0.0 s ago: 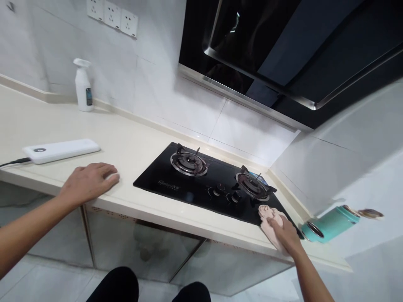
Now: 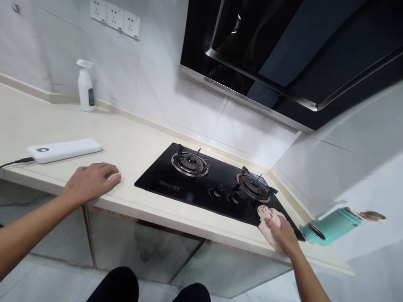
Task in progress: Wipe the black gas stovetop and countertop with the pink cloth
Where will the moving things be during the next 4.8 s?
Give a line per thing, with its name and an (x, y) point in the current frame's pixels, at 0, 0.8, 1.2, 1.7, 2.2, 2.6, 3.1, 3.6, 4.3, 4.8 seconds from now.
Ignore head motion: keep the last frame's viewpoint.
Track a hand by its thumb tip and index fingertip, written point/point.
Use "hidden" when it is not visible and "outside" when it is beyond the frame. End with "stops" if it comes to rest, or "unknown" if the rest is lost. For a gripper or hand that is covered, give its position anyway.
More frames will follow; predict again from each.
pink cloth: (271, 224) (199, 188) (227, 169) (221, 182) (223, 180) (223, 178) (224, 176) (227, 182) (222, 182) (217, 182)
right hand: (267, 219)/(270, 215) (197, 183)/(199, 180) (222, 165)/(223, 159) (214, 179)/(214, 174) unknown

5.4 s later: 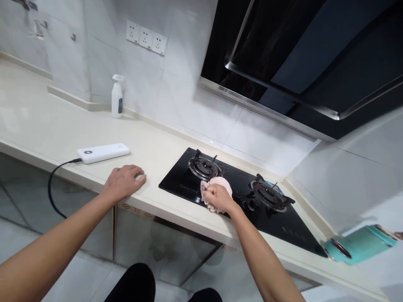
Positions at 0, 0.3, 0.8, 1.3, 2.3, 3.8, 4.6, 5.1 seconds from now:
pink cloth: (216, 192) (225, 213) (263, 230) (264, 229) hidden (271, 234) (253, 198) (237, 188)
right hand: (202, 193)/(209, 202) (217, 208)/(227, 218) (266, 219)/(265, 221) (274, 211)/(272, 214) unknown

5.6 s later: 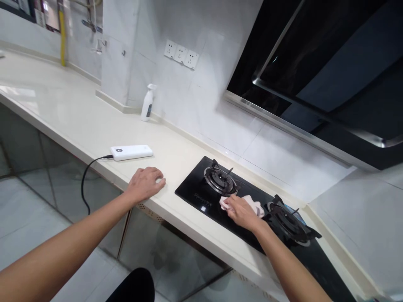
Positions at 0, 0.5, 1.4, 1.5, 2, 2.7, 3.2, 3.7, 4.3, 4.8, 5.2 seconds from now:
pink cloth: (243, 206) (205, 193) (282, 262) (292, 271) (293, 244) outside (270, 269) (208, 225) (169, 204) (236, 253) outside
right hand: (229, 209)/(224, 206) (174, 195)/(175, 183) (270, 260)/(268, 251) (283, 266)/(281, 258) (279, 232)/(279, 227) (340, 301)/(340, 298) (259, 256)/(266, 253) (196, 220)/(202, 213) (144, 218)/(153, 200) (228, 265)/(224, 263) outside

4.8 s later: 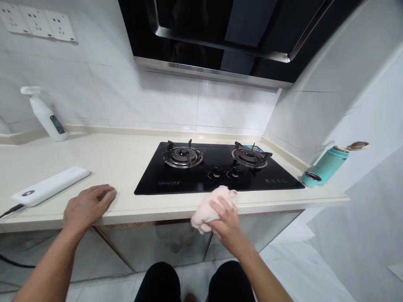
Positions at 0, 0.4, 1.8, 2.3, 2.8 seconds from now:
pink cloth: (213, 209) (273, 223) (176, 189) (174, 186) (174, 187)
left hand: (115, 190)/(113, 191) (113, 191)/(113, 190) (184, 187)/(180, 177) (180, 183)/(178, 174) (189, 187)/(183, 174)
right hand: (210, 221)/(206, 222) (273, 225)/(270, 223) (238, 236)/(239, 246) (232, 233)/(232, 231) (216, 271)/(219, 277)

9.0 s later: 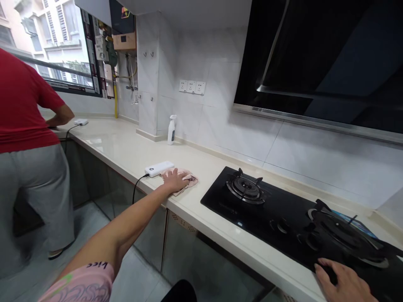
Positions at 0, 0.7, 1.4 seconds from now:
pink cloth: (181, 180) (211, 177) (223, 212)
left hand: (188, 180)/(186, 174) (213, 175)/(213, 172) (229, 228)/(229, 214)

